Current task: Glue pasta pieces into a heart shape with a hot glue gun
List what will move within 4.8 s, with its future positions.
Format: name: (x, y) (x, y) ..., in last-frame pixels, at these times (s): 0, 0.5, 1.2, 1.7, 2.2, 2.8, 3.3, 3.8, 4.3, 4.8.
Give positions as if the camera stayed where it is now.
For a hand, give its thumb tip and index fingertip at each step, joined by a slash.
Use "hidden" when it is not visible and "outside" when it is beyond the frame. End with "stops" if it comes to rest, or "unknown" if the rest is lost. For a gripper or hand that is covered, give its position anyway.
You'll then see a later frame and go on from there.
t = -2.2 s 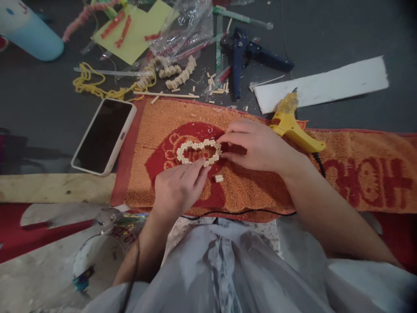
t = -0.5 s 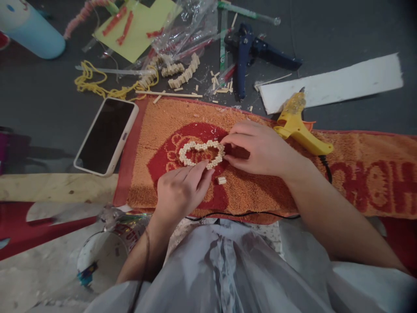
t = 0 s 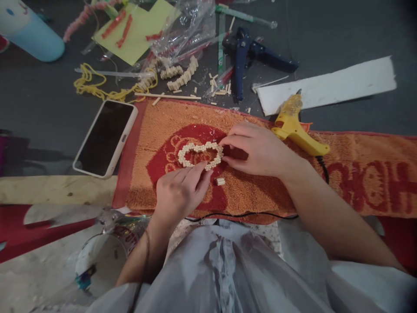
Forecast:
yellow hot glue gun: (294, 128) (291, 119) (296, 120) (389, 91) (335, 161) (320, 176) (326, 175) (319, 176) (324, 179) (367, 146)
heart outline of glued pasta pieces: (201, 155) (201, 155) (211, 154) (210, 155) (209, 157) (210, 159) (210, 159) (209, 159) (210, 159) (208, 157)
left hand: (208, 172)/(205, 166) (207, 171)/(204, 161) (220, 161)/(215, 162) (220, 165)/(221, 159) (215, 168)/(221, 161) (215, 170)/(225, 163) (214, 171)/(228, 163) (214, 171)/(226, 163) (214, 171)/(227, 163) (219, 171)/(223, 161)
right hand: (224, 156)/(219, 150) (286, 135)/(287, 124) (295, 136)/(298, 125) (403, 106)/(346, 111) (325, 176)/(298, 188) (312, 188)/(290, 204) (316, 189)/(288, 199) (312, 188)/(285, 199) (312, 189)/(284, 198) (334, 161)/(313, 178)

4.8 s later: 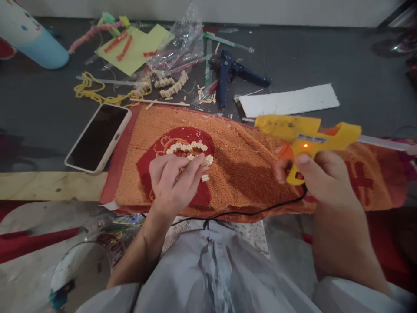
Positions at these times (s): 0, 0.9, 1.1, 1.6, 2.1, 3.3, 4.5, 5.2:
yellow hot glue gun: (305, 139) (275, 133) stops
left hand: (201, 166)/(204, 156) (200, 160)/(197, 160) (200, 158)/(196, 161) (202, 156)/(197, 158) (203, 157)/(200, 158) (202, 158)/(199, 158) (189, 167)/(187, 160) (202, 159)/(200, 158)
right hand: (291, 154)/(280, 172) (224, 154)/(218, 143) (215, 154)/(203, 143) (211, 152)/(205, 151) (210, 151)/(206, 152) (209, 154)/(207, 154) (208, 154)/(204, 151) (209, 149)/(205, 152)

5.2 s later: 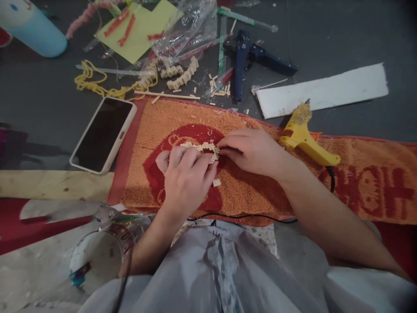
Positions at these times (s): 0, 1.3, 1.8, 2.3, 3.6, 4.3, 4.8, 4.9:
left hand: (214, 161)/(211, 159) (214, 160)/(214, 163) (213, 161)/(214, 163) (213, 162)/(214, 163) (206, 168)/(205, 162) (207, 163)/(208, 162) stops

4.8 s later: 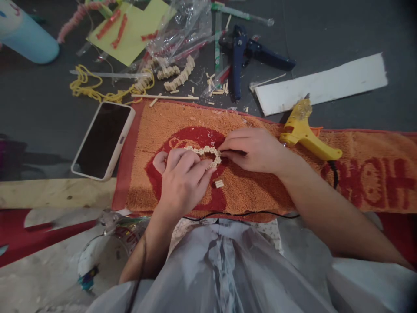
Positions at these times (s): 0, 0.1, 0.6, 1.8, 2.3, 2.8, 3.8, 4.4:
heart outline of glued pasta pieces: (205, 154) (205, 154) (205, 154) (205, 155) (203, 158) (200, 158) stops
left hand: (211, 167)/(210, 165) (211, 166)/(211, 165) (213, 166)/(212, 167) (217, 166)/(214, 168) (211, 171)/(207, 162) (209, 171)/(208, 171) (192, 181)/(191, 164) (201, 179)/(204, 170)
right hand: (222, 152)/(217, 156) (221, 152)/(217, 156) (224, 159)/(216, 155) (223, 155)/(216, 156) (222, 161)/(217, 154) stops

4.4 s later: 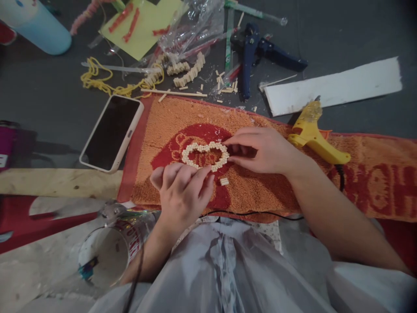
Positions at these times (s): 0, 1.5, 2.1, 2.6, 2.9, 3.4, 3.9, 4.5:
left hand: (206, 175)/(210, 167) (218, 174)/(217, 174) (197, 166)/(198, 162) (191, 119)/(186, 123) (204, 107)/(199, 112) (203, 113)/(208, 115) (217, 144)/(215, 146) (218, 144)/(212, 147)
right hand: (228, 157)/(222, 149) (229, 153)/(221, 150) (232, 155)/(221, 149) (230, 142)/(235, 145) (247, 121)/(242, 129) (245, 130)/(240, 124) (229, 157)/(222, 149) (229, 151)/(223, 147)

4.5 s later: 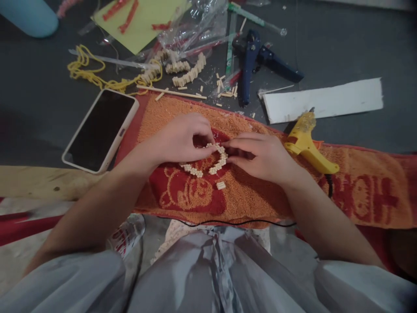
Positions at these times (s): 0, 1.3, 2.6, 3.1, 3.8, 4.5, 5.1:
yellow hot glue gun: (306, 143) (306, 143) (306, 143) (299, 153) (312, 147) stops
heart outline of glued pasta pieces: (205, 161) (196, 146) (189, 141) (188, 140) (190, 151) (200, 138) (208, 138)
left hand: (216, 149)/(210, 151) (210, 130)/(205, 128) (201, 114)/(196, 109) (198, 112)/(194, 108) (202, 134)/(199, 131) (221, 128)/(212, 127) (217, 132)/(210, 127)
right hand: (227, 156)/(221, 152) (241, 131)/(237, 136) (221, 115)/(223, 119) (274, 128)/(271, 134) (215, 154)/(207, 154) (219, 138)/(221, 105) (232, 130)/(236, 149)

